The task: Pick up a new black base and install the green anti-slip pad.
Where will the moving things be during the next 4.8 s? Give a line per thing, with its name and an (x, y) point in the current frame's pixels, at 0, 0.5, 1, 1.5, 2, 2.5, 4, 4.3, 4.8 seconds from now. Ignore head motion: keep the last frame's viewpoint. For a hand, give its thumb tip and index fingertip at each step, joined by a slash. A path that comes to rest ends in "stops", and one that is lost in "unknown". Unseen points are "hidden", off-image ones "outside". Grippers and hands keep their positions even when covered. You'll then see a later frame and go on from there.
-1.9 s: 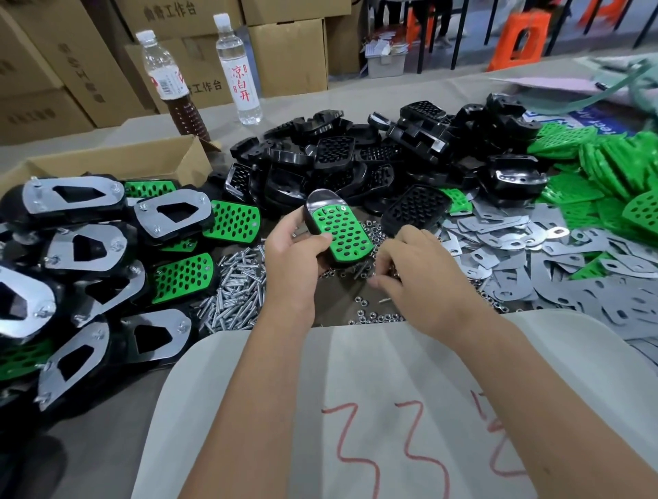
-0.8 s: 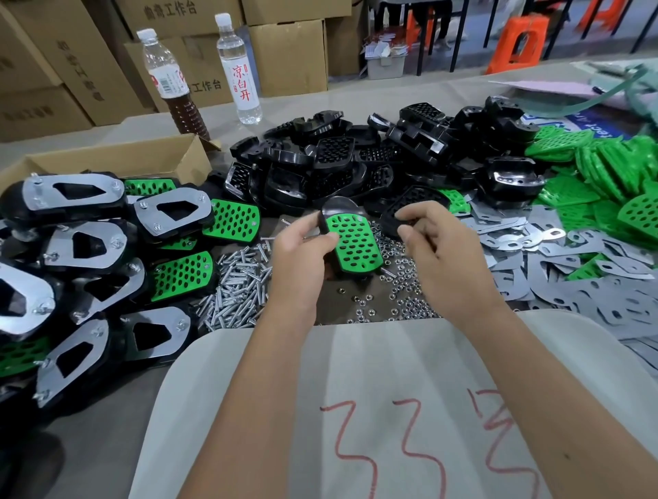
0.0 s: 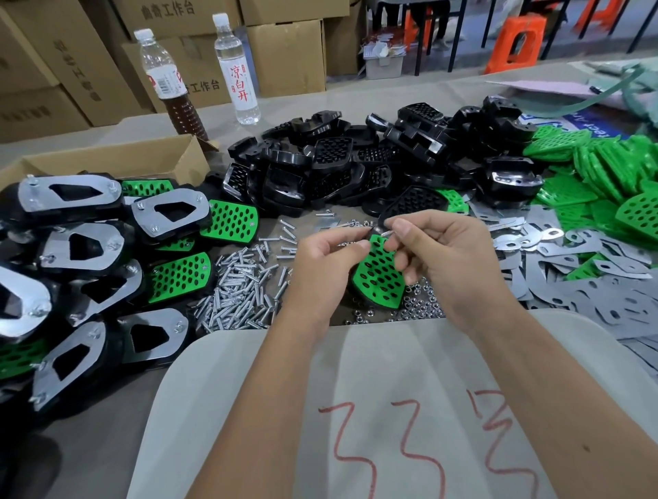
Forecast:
black base with green perforated pad: (377, 270) (377, 276) (378, 279) (389, 277) (383, 265) (321, 221) (370, 231) (370, 233) (365, 236)
silver screw: hidden hidden hidden hidden hidden (385, 274) (378, 246) (378, 236) (378, 236)
left hand: (365, 245)/(371, 232) (366, 248)/(377, 233) (365, 251)/(375, 235) (379, 253)/(387, 227) (369, 245)/(378, 221) (306, 228)/(299, 209) (375, 252)/(353, 232) (377, 249)/(355, 236) (373, 243)/(349, 237)
right hand: (395, 227)/(387, 229) (387, 237)/(385, 243) (384, 238)/(385, 246) (387, 241)/(418, 237) (386, 227)/(416, 221) (358, 275)/(369, 267) (383, 243)/(386, 250) (384, 232)/(383, 236) (385, 229)/(387, 247)

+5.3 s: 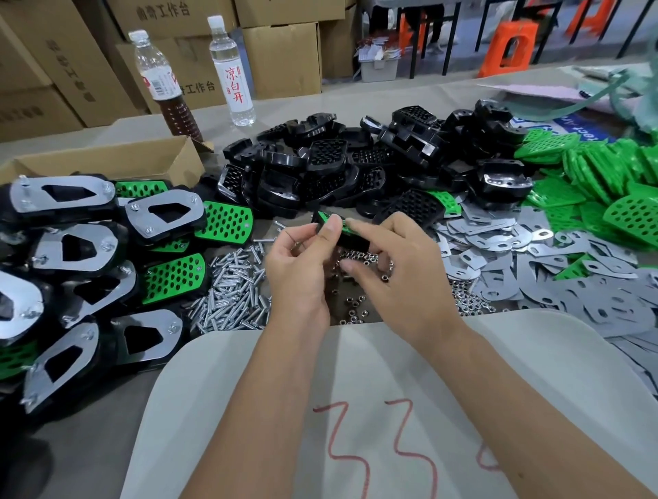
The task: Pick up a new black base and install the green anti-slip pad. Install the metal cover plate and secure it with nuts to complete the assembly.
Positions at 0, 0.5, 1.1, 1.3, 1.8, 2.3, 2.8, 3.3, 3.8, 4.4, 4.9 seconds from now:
black base with green perforated pad: (344, 230) (390, 211) (365, 226) (366, 225) (400, 229) (536, 233) (525, 219) (503, 219) (514, 227) (516, 233) (507, 225)
left hand: (336, 222)/(324, 230) (317, 214)/(321, 228) (349, 230)/(350, 225) (348, 231)/(351, 225) (382, 231)/(384, 227) (519, 234)/(513, 236) (505, 225)/(503, 237) (484, 221)/(482, 234) (491, 226)/(490, 235) (497, 228)/(493, 232) (486, 225)/(487, 233)
right hand: (348, 259)/(348, 218) (409, 218)/(412, 207) (393, 229)/(385, 226) (396, 230)/(393, 225) (439, 214)/(451, 215) (634, 267)/(640, 259) (556, 253)/(575, 253) (594, 213)/(601, 219) (608, 225)/(610, 222) (564, 252)/(608, 245) (620, 193)/(630, 195)

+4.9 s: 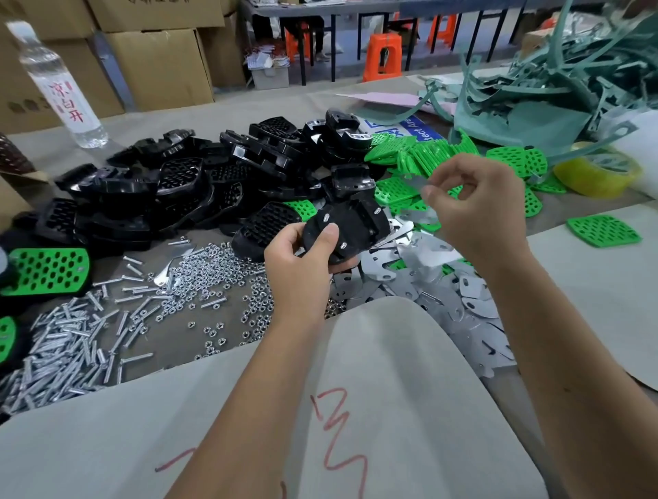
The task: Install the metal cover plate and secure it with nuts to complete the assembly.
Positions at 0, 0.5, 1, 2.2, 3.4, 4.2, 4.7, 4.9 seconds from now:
black base with green perforated pad: (347, 228) (249, 244) (236, 258) (225, 255) (222, 256) (243, 251) (246, 260) (248, 257)
V-shaped metal cover plate: hidden (272, 231) (244, 265) (232, 270) (238, 270) (251, 269) (255, 276) (257, 275)
left hand: (330, 231)/(332, 238) (241, 249)/(237, 246) (212, 269)/(222, 256) (216, 263)/(216, 252) (240, 259)/(223, 256) (219, 258)/(231, 252) (205, 247)/(228, 257) (205, 248)/(227, 256)
right hand: (424, 189)/(429, 190) (299, 225)/(288, 198) (265, 245)/(273, 235) (247, 251)/(287, 264) (255, 258)/(243, 247) (264, 243)/(264, 251) (267, 243)/(266, 253) (271, 241)/(271, 253)

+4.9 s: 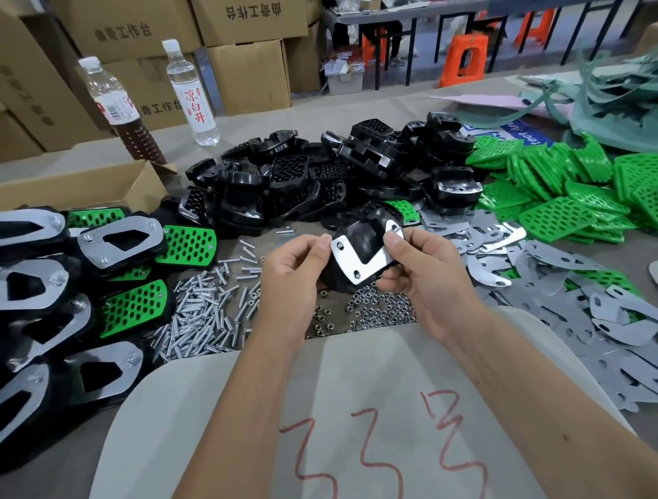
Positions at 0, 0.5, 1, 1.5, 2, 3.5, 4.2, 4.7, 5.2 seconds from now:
black base with green perforated pad: (362, 249) (358, 247) (361, 246) (358, 243) (354, 243) (332, 240) (334, 249) (329, 249) (334, 249)
V-shaped metal cover plate: (368, 268) (363, 265) (366, 263) (363, 262) (359, 260) (324, 251) (323, 259) (318, 259) (324, 259)
V-shaped metal cover plate: hidden hidden hidden hidden hidden hidden hidden (407, 297) (392, 339)
V-shaped metal cover plate: hidden hidden hidden hidden hidden hidden hidden (412, 214) (375, 223)
left hand: (327, 237)/(343, 246) (339, 262)/(341, 250) (344, 257)/(345, 245) (341, 255)/(340, 240) (336, 254)/(336, 238) (312, 240)/(327, 250) (315, 244)/(326, 248) stops
right hand: (383, 236)/(382, 248) (378, 237)/(377, 244) (383, 236)/(396, 246) (381, 238)/(383, 241) (377, 237)/(382, 242) (347, 270)/(368, 240) (420, 239)/(431, 220) (451, 205)/(441, 213) (416, 219)/(417, 230)

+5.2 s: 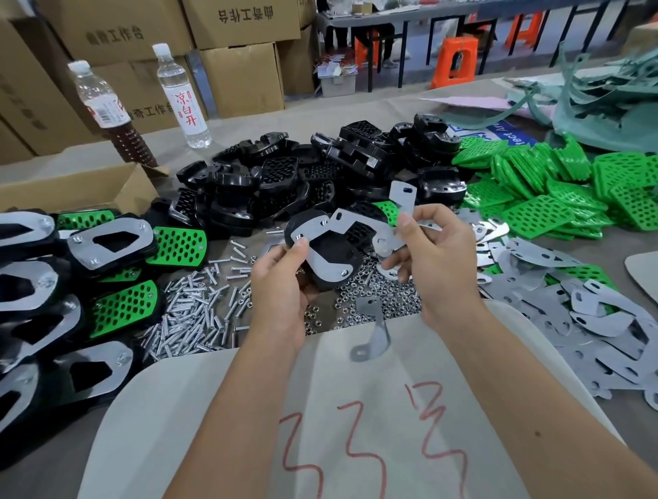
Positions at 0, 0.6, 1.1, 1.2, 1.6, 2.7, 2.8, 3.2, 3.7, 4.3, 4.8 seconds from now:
black base with green perforated pad: (323, 248) (325, 247) (326, 250) (326, 250) (327, 252) (292, 255) (288, 255) (300, 257) (307, 253) (307, 264) (325, 280)
V-shaped metal cover plate: (313, 258) (319, 264) (320, 265) (320, 265) (319, 266) (283, 268) (281, 268) (292, 272) (304, 273) (302, 279) (314, 296)
V-shaped metal cover plate: (401, 206) (349, 241) (350, 245) (350, 245) (345, 242) (308, 252) (303, 253) (316, 257) (328, 257) (326, 265) (344, 284)
V-shaped metal cover plate: (377, 331) (377, 331) (377, 331) (377, 331) (377, 331) (380, 341) (393, 349) hidden hidden hidden hidden
V-shaped metal cover plate: (360, 221) hidden hidden hidden hidden (343, 250) stops
left hand: (307, 245)/(314, 245) (312, 237)/(320, 248) (315, 239)/(320, 254) (315, 240)/(322, 253) (315, 241)/(328, 241) (291, 238)/(296, 238) (284, 239)/(288, 237) (301, 241)/(299, 238) (311, 245)/(308, 236) (310, 247)/(312, 248) (331, 263)/(332, 262)
right hand: (401, 217)/(403, 228) (353, 244)/(357, 250) (351, 247)/(357, 262) (352, 245)/(359, 261) (344, 253)/(359, 260) (342, 331)/(369, 300) (343, 329)/(366, 304) (371, 253)/(387, 228) (333, 294)/(350, 289) (351, 254)/(352, 259) (341, 258)/(340, 254)

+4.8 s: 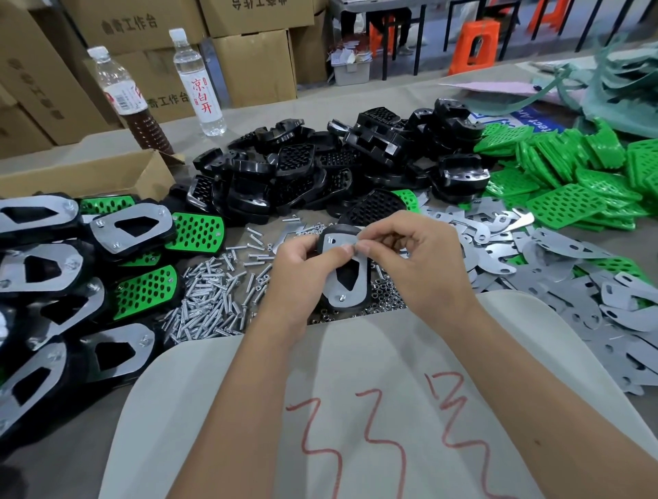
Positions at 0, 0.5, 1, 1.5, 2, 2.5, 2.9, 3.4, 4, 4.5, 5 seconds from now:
black base with green perforated pad: (342, 268) (346, 268) (351, 264) (349, 261) (356, 255) (351, 243) (350, 246) (337, 250) (349, 261) stops
V-shaped metal cover plate: (331, 283) (333, 284) (337, 278) (340, 278) (344, 268) (339, 257) (340, 262) (326, 266) (337, 278) stops
V-shaped metal cover plate: (362, 272) (366, 271) (370, 266) (369, 263) (376, 254) (371, 243) (368, 240) (356, 248) (366, 262) (368, 265) (373, 262)
small silver nut: (355, 244) (353, 244) (357, 238) (353, 237) (379, 220) (375, 225) (372, 229) (368, 233) (359, 237) stops
left hand: (349, 250)/(350, 249) (352, 252)/(355, 249) (352, 247)/(355, 243) (349, 249)/(351, 240) (338, 251)/(351, 248) (331, 242)/(345, 234) (338, 244)/(349, 239) (333, 238)/(337, 238) (348, 247)/(352, 247) stops
right hand: (359, 246)/(359, 241) (357, 247)/(358, 241) (359, 238)/(365, 237) (360, 239)/(362, 236) (384, 216)/(382, 224) (375, 219)/(368, 244) (356, 238)/(365, 242) (381, 236)/(365, 227) (363, 240)/(361, 236) stops

